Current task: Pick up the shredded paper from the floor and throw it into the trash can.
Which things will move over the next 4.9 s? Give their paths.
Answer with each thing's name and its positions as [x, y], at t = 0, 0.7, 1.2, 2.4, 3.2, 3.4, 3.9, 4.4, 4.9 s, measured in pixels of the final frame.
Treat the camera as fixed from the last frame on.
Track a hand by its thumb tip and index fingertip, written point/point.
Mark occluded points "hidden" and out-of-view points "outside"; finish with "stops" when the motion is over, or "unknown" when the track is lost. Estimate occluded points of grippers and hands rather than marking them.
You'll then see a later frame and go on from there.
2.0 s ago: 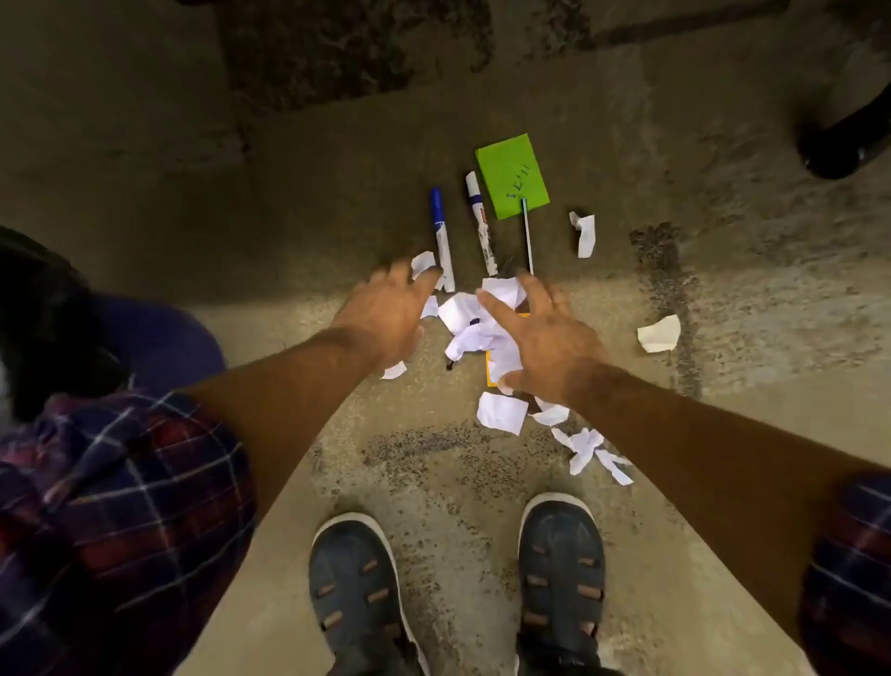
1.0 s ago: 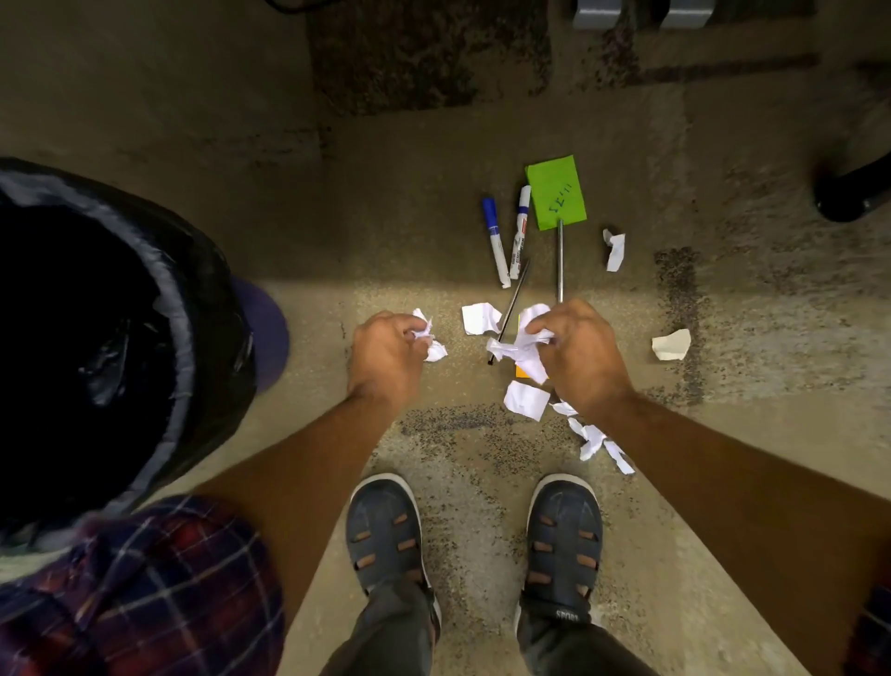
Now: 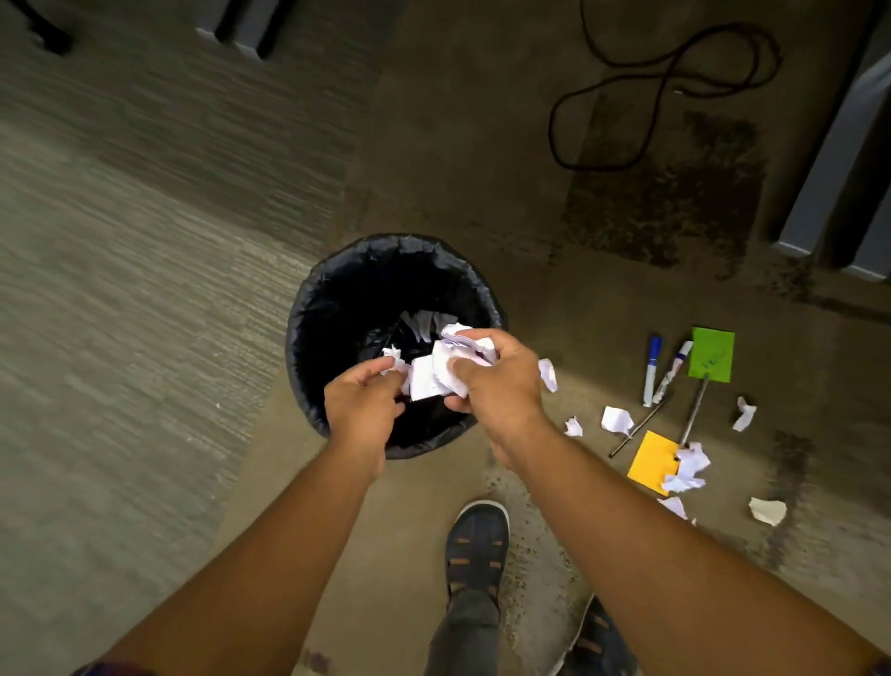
large bunch of white paper scraps: [448, 364] [417, 348] [417, 348] hidden hidden hidden hidden hidden hidden
small crumpled white paper: [547, 374] [547, 374] [547, 374] [572, 433] [553, 418] [478, 392] [383, 368] hidden hidden
bunch of white paper scraps: [688, 467] [688, 467] [688, 467] [686, 474] [652, 429] [565, 393] [456, 356] hidden hidden
left hand: [401, 367]/[396, 361] [497, 374]/[505, 361] [593, 432]/[581, 390] [571, 435]/[573, 436] [561, 419]/[561, 416] [486, 395]/[484, 392] [384, 369]/[380, 363] [405, 362]/[399, 343] [558, 404]/[563, 382]
right hand: [455, 361]/[452, 337] [547, 406]/[563, 376] [680, 490]/[701, 457] [685, 489]/[688, 483] [636, 434]/[654, 433] [553, 405]/[569, 400] [432, 377]/[444, 368] [465, 383]/[460, 346] [614, 470]/[634, 423]

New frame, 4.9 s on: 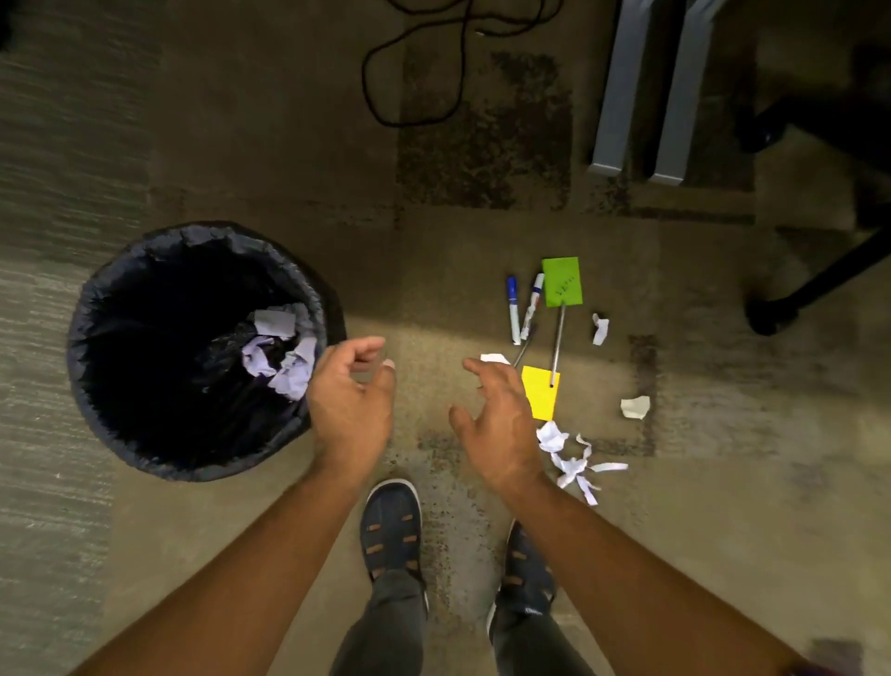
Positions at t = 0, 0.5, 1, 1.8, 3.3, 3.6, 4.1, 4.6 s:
square white paper scrap: [519, 433] [519, 433] [524, 436] [473, 431] hidden hidden hidden hidden
bunch of torn white paper strips: [567, 459] [567, 459] [556, 439] [557, 439] [211, 330] hidden hidden hidden
left hand: [391, 365]/[388, 342] [507, 423]/[506, 395] [521, 449]/[517, 418] [470, 435]/[467, 429] [151, 386]/[160, 381] [176, 359]/[181, 350] [426, 319]/[424, 309] [490, 359]/[496, 341]
right hand: [463, 414]/[473, 363] [572, 459]/[601, 417] [552, 481]/[553, 426] [563, 448]/[561, 432] [220, 352]/[235, 331] [269, 346]/[287, 323] [512, 373]/[528, 353] [616, 414]/[629, 397]

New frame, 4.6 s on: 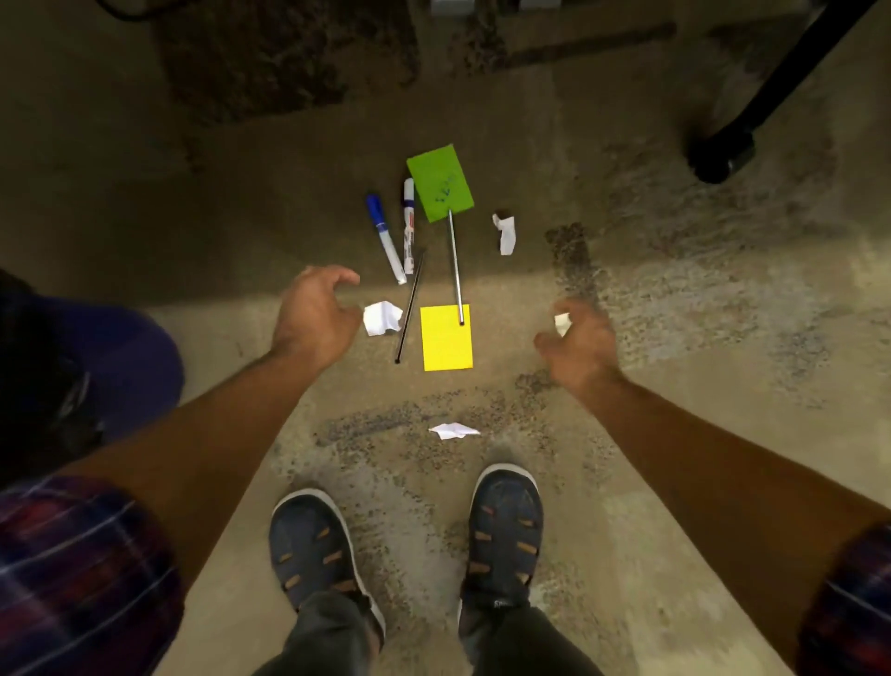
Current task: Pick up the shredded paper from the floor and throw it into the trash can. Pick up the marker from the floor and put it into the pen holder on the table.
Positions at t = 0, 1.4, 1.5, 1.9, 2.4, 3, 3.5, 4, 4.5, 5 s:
white paper strip: [454, 431] [454, 431] [465, 430] [451, 420] [341, 428] outside hidden hidden hidden hidden
cream paper scrap: [562, 323] [489, 256] [488, 249] [496, 274] [441, 354] outside hidden hidden hidden hidden
left hand: [356, 313]/[360, 286] [462, 403]/[448, 383] [464, 427]/[451, 400] [449, 428]/[442, 434] [343, 407]/[333, 427] outside outside outside [349, 270]/[350, 268] [396, 234]/[379, 237]
right hand: [541, 338]/[556, 312] [483, 264]/[491, 254] [485, 257]/[489, 243] [514, 277]/[510, 278] [421, 360]/[424, 350] outside outside [67, 397]/[96, 359] [425, 258]/[431, 263] [403, 219]/[420, 220]

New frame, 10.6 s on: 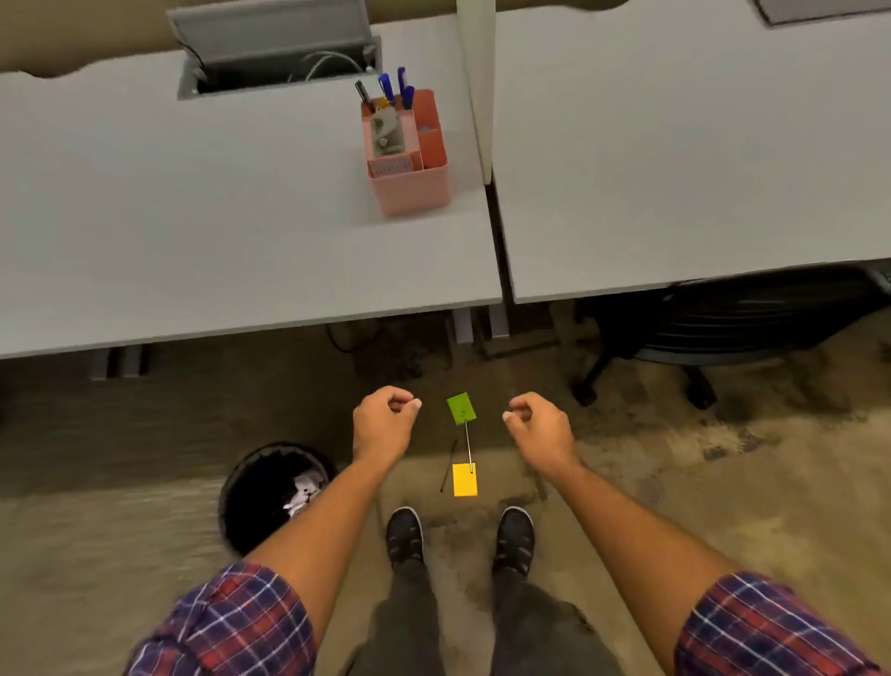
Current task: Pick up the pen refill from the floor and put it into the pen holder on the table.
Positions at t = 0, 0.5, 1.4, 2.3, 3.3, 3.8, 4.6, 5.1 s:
thin dark pen refill: [448, 467] [448, 467] [451, 451] [444, 429] [440, 377] [447, 303] [417, 82] [427, 121]
thin silver pen refill: [469, 447] [469, 447] [467, 448] [449, 429] [446, 376] [454, 300] [422, 79] [432, 126]
left hand: [416, 406]/[413, 406] [416, 446]/[415, 446] [448, 454]/[446, 455] [440, 426]/[444, 420] [436, 357]/[443, 351] [441, 274]/[444, 266] [413, 57]/[417, 56] [423, 100]/[420, 109]
right hand: [506, 420]/[508, 415] [485, 452]/[485, 452] [467, 440]/[471, 441] [448, 423]/[451, 427] [445, 366]/[445, 366] [449, 282]/[445, 284] [425, 69]/[419, 67] [438, 116]/[430, 119]

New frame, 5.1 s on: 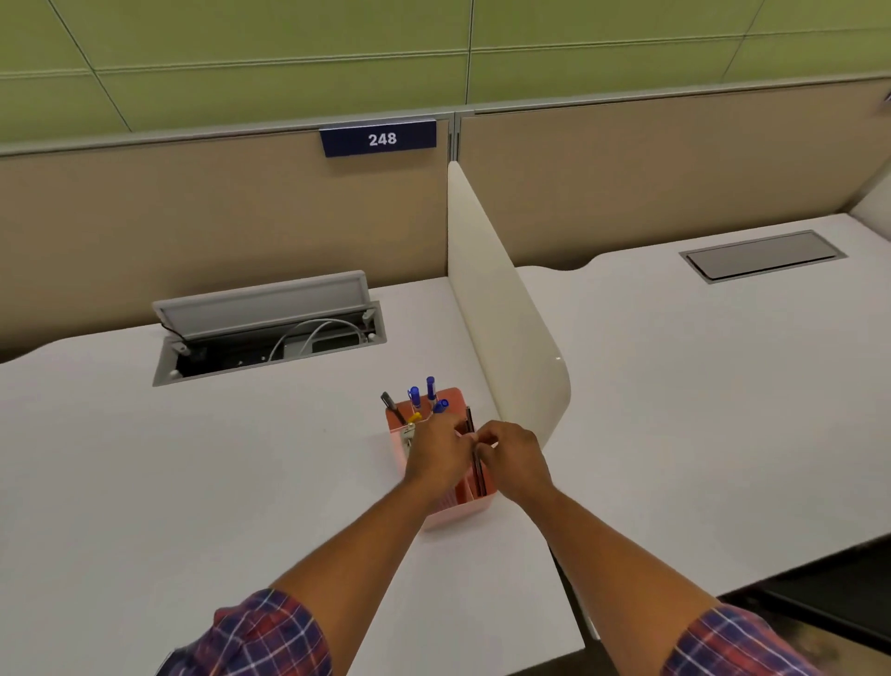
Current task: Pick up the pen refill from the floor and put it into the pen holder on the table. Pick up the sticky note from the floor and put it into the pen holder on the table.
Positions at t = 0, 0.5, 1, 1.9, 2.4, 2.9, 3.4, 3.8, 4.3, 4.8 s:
left hand: [469, 433]/[466, 443] [463, 443]/[455, 431] [472, 476]/[466, 474] outside outside outside outside outside outside outside
right hand: [484, 445]/[475, 446] [478, 453]/[475, 458] [488, 483]/[493, 473] outside outside outside outside outside outside/[504, 670] outside

